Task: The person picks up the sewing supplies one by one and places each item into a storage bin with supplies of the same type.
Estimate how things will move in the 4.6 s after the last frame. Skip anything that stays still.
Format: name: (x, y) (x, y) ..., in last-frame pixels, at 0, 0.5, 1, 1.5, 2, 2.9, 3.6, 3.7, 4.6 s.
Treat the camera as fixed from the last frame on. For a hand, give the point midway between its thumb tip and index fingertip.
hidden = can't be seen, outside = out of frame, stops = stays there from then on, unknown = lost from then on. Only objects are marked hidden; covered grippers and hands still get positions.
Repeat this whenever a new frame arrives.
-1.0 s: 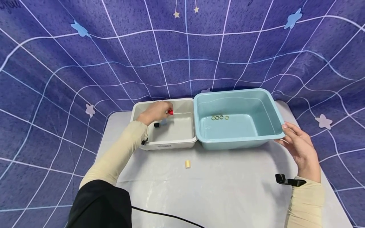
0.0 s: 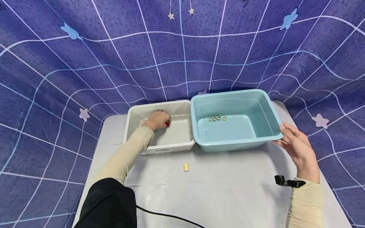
left hand: (163, 124) (162, 124) (159, 114) (159, 111) (158, 118) (159, 143) (167, 158) (169, 158) (181, 166)

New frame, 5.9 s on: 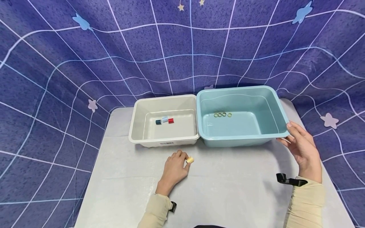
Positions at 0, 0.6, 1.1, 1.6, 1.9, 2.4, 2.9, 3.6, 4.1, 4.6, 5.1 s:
yellow thread spool: (190, 160) (191, 159) (188, 154) (180, 136) (177, 123) (176, 108) (174, 95) (181, 105) (179, 108) (178, 112) (178, 116)
left hand: (185, 161) (186, 160) (184, 155) (176, 137) (173, 123) (170, 109) (169, 97) (175, 105) (174, 108) (174, 113) (173, 116)

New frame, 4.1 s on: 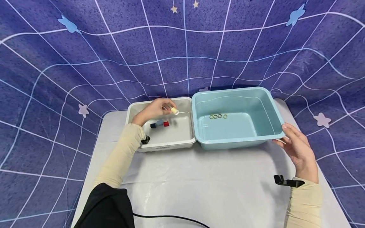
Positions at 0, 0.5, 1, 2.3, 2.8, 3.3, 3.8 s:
yellow thread spool: (175, 111) (173, 115) (173, 119) (171, 123) stops
left hand: (169, 111) (169, 116) (168, 119) (167, 124) (165, 123) (166, 123) (164, 119)

